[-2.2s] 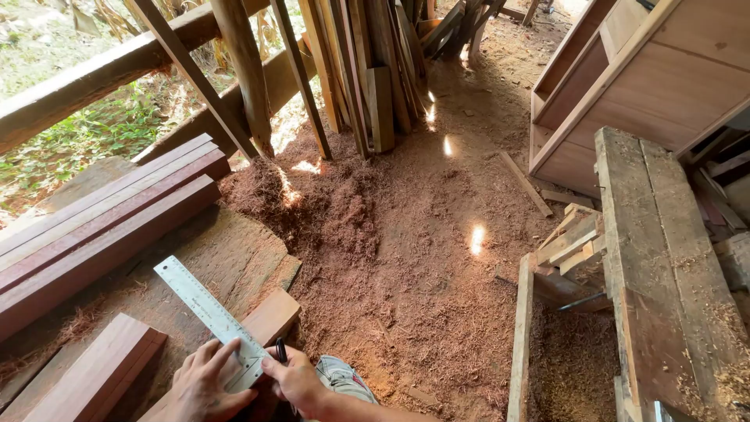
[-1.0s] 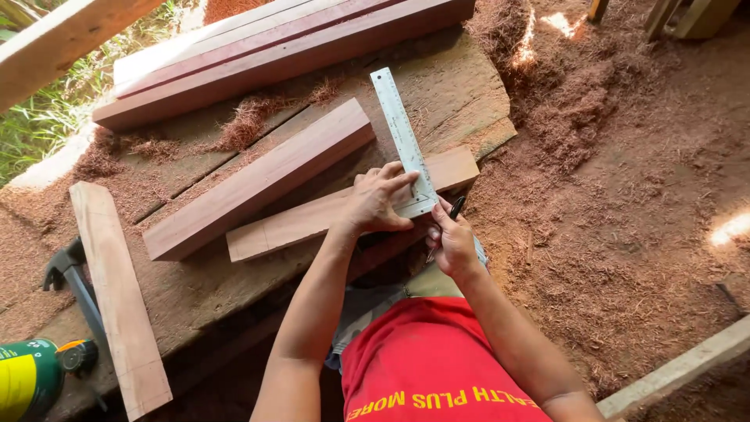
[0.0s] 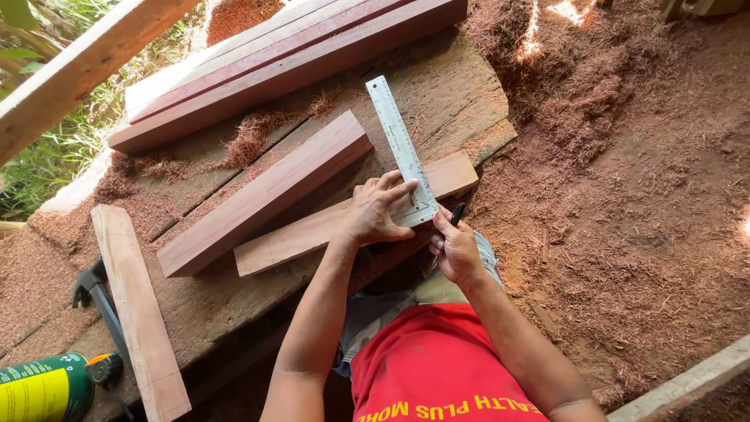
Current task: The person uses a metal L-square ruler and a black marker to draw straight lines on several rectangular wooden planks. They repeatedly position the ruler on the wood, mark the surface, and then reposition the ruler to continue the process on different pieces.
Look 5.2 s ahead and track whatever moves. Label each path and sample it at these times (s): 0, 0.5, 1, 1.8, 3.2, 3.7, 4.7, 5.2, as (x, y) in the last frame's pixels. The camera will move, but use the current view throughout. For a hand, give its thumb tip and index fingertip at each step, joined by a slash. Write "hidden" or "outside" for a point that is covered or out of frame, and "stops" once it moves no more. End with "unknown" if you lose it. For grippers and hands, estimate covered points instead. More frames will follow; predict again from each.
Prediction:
metal L-square ruler: (402, 150) (401, 151) (400, 147) (400, 147) (415, 143) stops
black-capped marker pen: (451, 226) (450, 224) (544, 170) (462, 194) (478, 215) (476, 219) (488, 213) (470, 171)
left hand: (409, 237)/(417, 182) (408, 235)/(416, 181) (408, 230)/(416, 182) (405, 233)/(416, 184) (420, 232)/(434, 180) stops
right hand: (438, 213)/(430, 203) (438, 211)/(431, 202) (571, 166)/(522, 168) (449, 190)/(459, 202) (453, 206)/(447, 198) (452, 209)/(443, 199) (473, 199)/(461, 195) (450, 157)/(450, 164)

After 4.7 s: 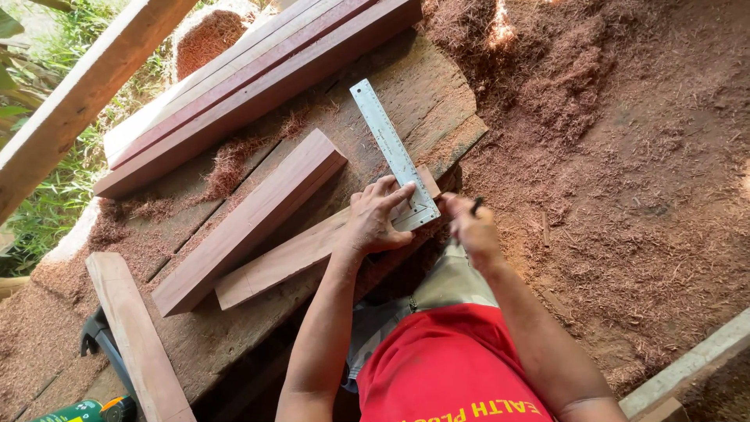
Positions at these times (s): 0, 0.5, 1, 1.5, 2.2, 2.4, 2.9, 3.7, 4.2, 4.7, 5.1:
metal L-square ruler: (393, 150) (392, 154) (392, 147) (385, 142) (610, 105) (609, 124) (529, 148) (531, 123) (404, 132) (370, 124) (386, 131)
black-capped marker pen: (473, 210) (446, 171) (462, 161) (485, 188) (645, 194) (647, 210) (567, 219) (571, 224) (467, 203) (440, 190) (457, 203)
short pale wooden plank: (326, 240) (326, 242) (314, 245) (330, 227) (338, 219) (333, 227) (308, 239) (320, 224) (328, 220) (325, 218) (331, 225)
left hand: (406, 239)/(413, 185) (407, 238)/(412, 188) (408, 233)/(413, 184) (401, 227)/(407, 174) (388, 215)/(362, 177) (384, 213)/(359, 184) (364, 204)/(363, 204) (378, 192)/(367, 170) (383, 187)/(373, 164) (395, 216)/(372, 154) (402, 224)/(394, 183)
right hand: (456, 198)/(444, 196) (423, 161)/(425, 167) (446, 141)/(444, 149) (458, 189)/(465, 207) (621, 178)/(607, 182) (623, 192)/(610, 199) (547, 212)/(543, 224) (543, 209)/(538, 190) (446, 197)/(439, 186) (417, 187)/(414, 180) (434, 202)/(433, 197)

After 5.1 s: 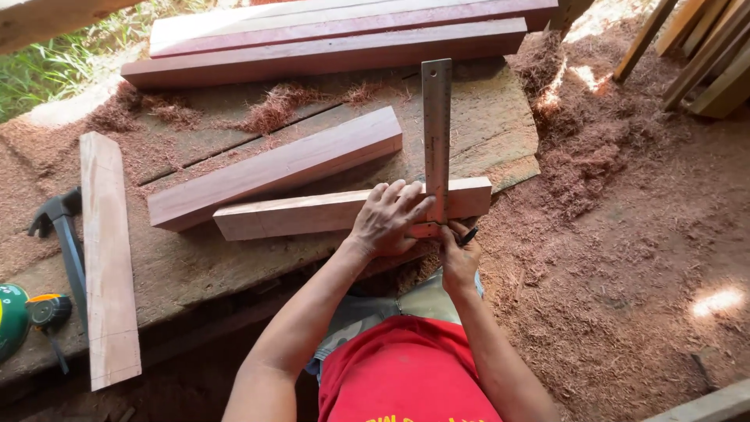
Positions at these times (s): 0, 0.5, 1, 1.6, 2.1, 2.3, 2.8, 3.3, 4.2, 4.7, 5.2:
metal L-square ruler: (436, 148) (431, 155) (431, 153) (430, 154) (428, 156) (428, 156) (431, 153) (429, 156) (428, 152) (424, 157) (421, 157)
black-capped marker pen: (464, 239) (462, 245) (459, 243) (458, 242) (459, 243) (458, 244) (515, 254) (468, 240) (463, 243) (466, 230) (468, 255)
right hand: (445, 229)/(445, 224) (441, 231)/(440, 224) (439, 231)/(438, 226) (439, 232)/(436, 228) (437, 234)/(434, 227) (437, 233)/(435, 227) (514, 231)/(496, 222) (460, 228)/(458, 216) (452, 230)/(453, 219) (450, 220)/(455, 204) (456, 245)/(447, 246)

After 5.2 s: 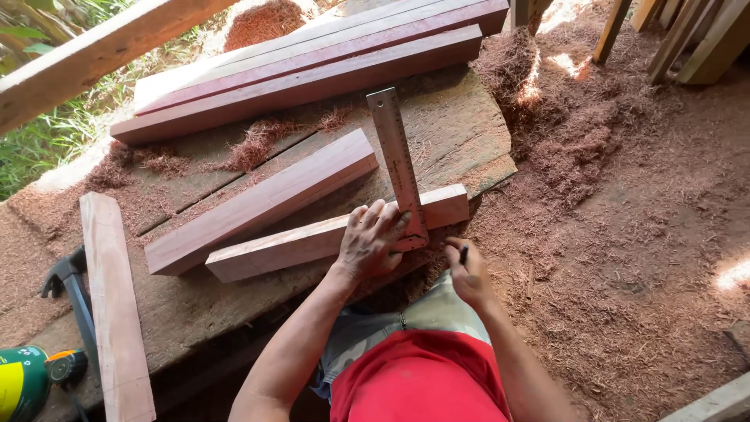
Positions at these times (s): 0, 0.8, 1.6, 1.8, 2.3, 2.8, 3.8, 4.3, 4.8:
metal L-square ruler: (397, 168) (555, 167) (403, 142) (400, 131) (398, 139) (396, 145) (416, 164) stops
black-capped marker pen: (463, 257) (548, 267) (449, 208) (448, 208) (442, 218) (436, 225) (450, 241) stops
short pale wooden plank: (337, 234) (340, 234) (308, 231) (315, 227) (346, 208) (349, 205) (306, 233) (313, 229) (313, 231)
left hand: (397, 254)/(408, 215) (404, 240)/(403, 203) (412, 224)/(412, 171) (408, 225)/(414, 171) (401, 237)/(415, 177) (394, 235)/(417, 183) (412, 246)/(417, 207) stops
right hand: (449, 248)/(441, 250) (535, 255)/(524, 257) (435, 200)/(431, 205) (429, 203)/(430, 198) (426, 212)/(428, 207) (420, 217)/(420, 211) (432, 233)/(433, 223) stops

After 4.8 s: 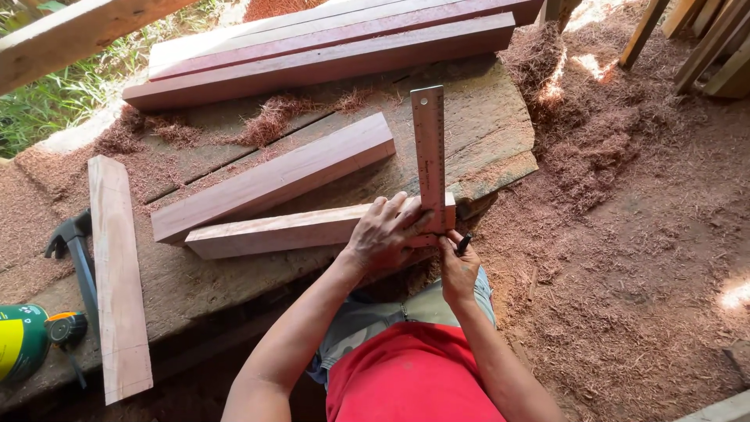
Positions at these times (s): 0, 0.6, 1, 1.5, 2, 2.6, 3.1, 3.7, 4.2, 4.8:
metal L-square ruler: (430, 165) (433, 164) (433, 164) (431, 166) (430, 163) (429, 161) (429, 161) (425, 158) (547, 172) (421, 152)
black-capped marker pen: (462, 246) (463, 246) (462, 247) (461, 247) (513, 243) (471, 241) (482, 266) (483, 268) (557, 266) (468, 238)
left hand: (420, 249)/(432, 212) (417, 247)/(432, 212) (416, 246)/(432, 211) (418, 246)/(431, 210) (409, 250)/(430, 211) (411, 250)/(431, 210) (409, 249)/(430, 209) (413, 249)/(429, 207) (396, 229)/(382, 187) (392, 204)/(391, 200)
right hand: (443, 239)/(445, 228) (444, 238)/(446, 227) (444, 239)/(446, 227) (443, 238)/(445, 227) (536, 233)/(508, 218) (465, 229)/(461, 218) (469, 249)/(465, 240) (474, 250)/(465, 257) (535, 253)/(528, 257) (444, 235)/(440, 224)

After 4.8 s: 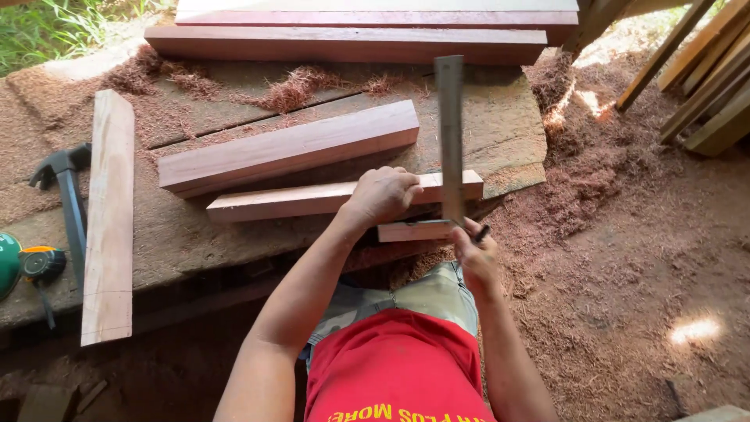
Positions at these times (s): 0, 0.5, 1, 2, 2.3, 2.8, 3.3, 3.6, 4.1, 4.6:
metal L-square ruler: (451, 148) (427, 133) stops
black-capped marker pen: (479, 237) (454, 222) (458, 232) (458, 233) (458, 233) (496, 245) (459, 233) (459, 232) (457, 232) (461, 226)
left hand: (420, 191)/(417, 187) (408, 229)/(409, 179) (408, 228)/(430, 202) stops
right hand: (458, 231)/(454, 220) (430, 216)/(429, 209) (436, 222)/(435, 212) (436, 223)/(435, 213) (436, 224)/(436, 214) (487, 223)/(474, 218) (456, 225)/(453, 207) (455, 224)/(451, 208) (453, 223)/(450, 209) (455, 215)/(454, 200)

